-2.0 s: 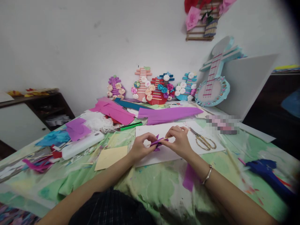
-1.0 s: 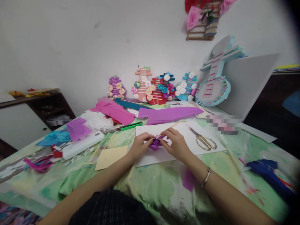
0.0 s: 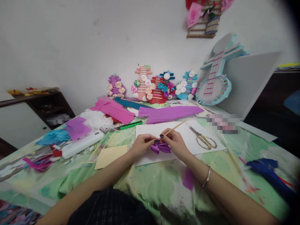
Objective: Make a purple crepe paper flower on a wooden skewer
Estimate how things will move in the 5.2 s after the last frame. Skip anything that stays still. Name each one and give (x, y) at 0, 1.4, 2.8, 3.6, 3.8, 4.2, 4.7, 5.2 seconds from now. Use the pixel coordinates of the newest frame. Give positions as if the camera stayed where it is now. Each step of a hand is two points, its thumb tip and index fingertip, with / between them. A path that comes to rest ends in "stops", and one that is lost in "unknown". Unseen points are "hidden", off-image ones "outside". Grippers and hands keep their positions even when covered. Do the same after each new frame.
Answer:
purple crepe paper flower: (159, 148) (160, 149) (156, 140) (162, 152) (162, 150) (162, 152) (161, 151) (157, 147)
wooden skewer: (172, 129) (173, 131) (174, 142) (175, 164) (176, 171) (173, 178) (175, 172) (176, 166)
left hand: (159, 141)/(159, 141) (160, 146)/(156, 144) (152, 144)/(151, 144) (159, 151)/(157, 150) (159, 150)/(156, 152) (159, 150)/(157, 154) (158, 150)/(157, 153) (156, 150)/(154, 148)
right hand: (161, 135)/(162, 137) (160, 140)/(158, 142) (159, 143)/(159, 143) (162, 146)/(160, 145) (162, 145)/(160, 145) (162, 145)/(162, 145) (158, 147)/(157, 146) (158, 149)/(156, 147)

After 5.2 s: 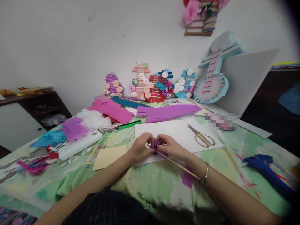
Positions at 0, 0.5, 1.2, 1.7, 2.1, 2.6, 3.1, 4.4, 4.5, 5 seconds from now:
wooden skewer: (176, 164) (176, 163) (161, 148) (161, 147) (162, 146) (163, 144) (164, 143) (169, 142) stops
right hand: (157, 148)/(156, 145) (160, 149)/(156, 143) (158, 146)/(156, 147) (161, 148)/(158, 149) (162, 148)/(159, 148) (163, 146)/(159, 146) (162, 145)/(159, 145) stops

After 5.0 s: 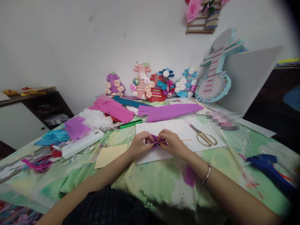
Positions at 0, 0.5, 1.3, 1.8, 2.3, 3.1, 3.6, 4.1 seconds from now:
left hand: (156, 143)/(154, 143) (154, 140)/(152, 139) (150, 136)/(149, 139) (154, 140)/(155, 138) stops
right hand: (163, 143)/(159, 143) (162, 142)/(159, 143) (156, 141)/(154, 143) (161, 139)/(158, 140) stops

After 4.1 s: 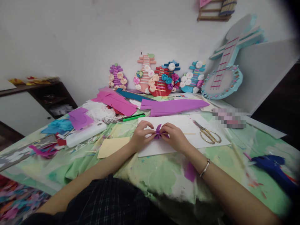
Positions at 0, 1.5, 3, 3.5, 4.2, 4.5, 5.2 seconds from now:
purple crepe paper flower: (158, 132) (158, 130) (165, 140) (165, 144) (164, 144) (164, 144) (162, 143)
wooden skewer: (174, 134) (173, 133) (167, 133) (165, 134) (166, 135) (166, 135) (167, 132)
left hand: (156, 133)/(157, 133) (154, 132)/(155, 132) (159, 141)/(161, 139) (160, 139)/(160, 133) (160, 141)/(161, 137) (160, 141)/(158, 136) (160, 136)/(160, 134)
right hand: (162, 134)/(160, 135) (166, 132)/(165, 133) (162, 136)/(164, 135) (161, 138)/(164, 136) (162, 139)/(164, 139) (163, 140)/(165, 138) (165, 132)/(160, 133)

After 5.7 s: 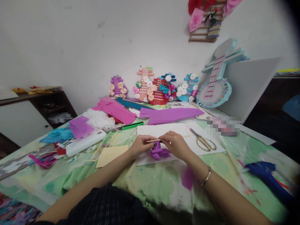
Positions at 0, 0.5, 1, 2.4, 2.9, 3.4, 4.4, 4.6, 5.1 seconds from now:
wooden skewer: (165, 139) (169, 139) (171, 139) (173, 138) (173, 137) (172, 135) (163, 123) (162, 124) (160, 124)
left hand: (158, 145)/(160, 141) (155, 141)/(157, 141) (154, 141)/(156, 139) (156, 146)/(156, 141) (157, 144)/(157, 140) (156, 147)/(158, 144) (157, 142)/(154, 140) stops

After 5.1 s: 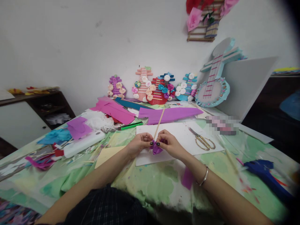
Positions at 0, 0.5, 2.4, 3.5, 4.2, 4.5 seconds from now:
purple crepe paper flower: (156, 148) (155, 149) (154, 142) (154, 143) (153, 139) (161, 131)
wooden skewer: (159, 124) (159, 124) (150, 122) (152, 124) (160, 123) (173, 120)
left hand: (155, 144)/(152, 140) (155, 146)/(152, 141) (152, 145)/(146, 140) (151, 145)/(146, 140) (153, 139)/(148, 133) (161, 131)/(159, 125)

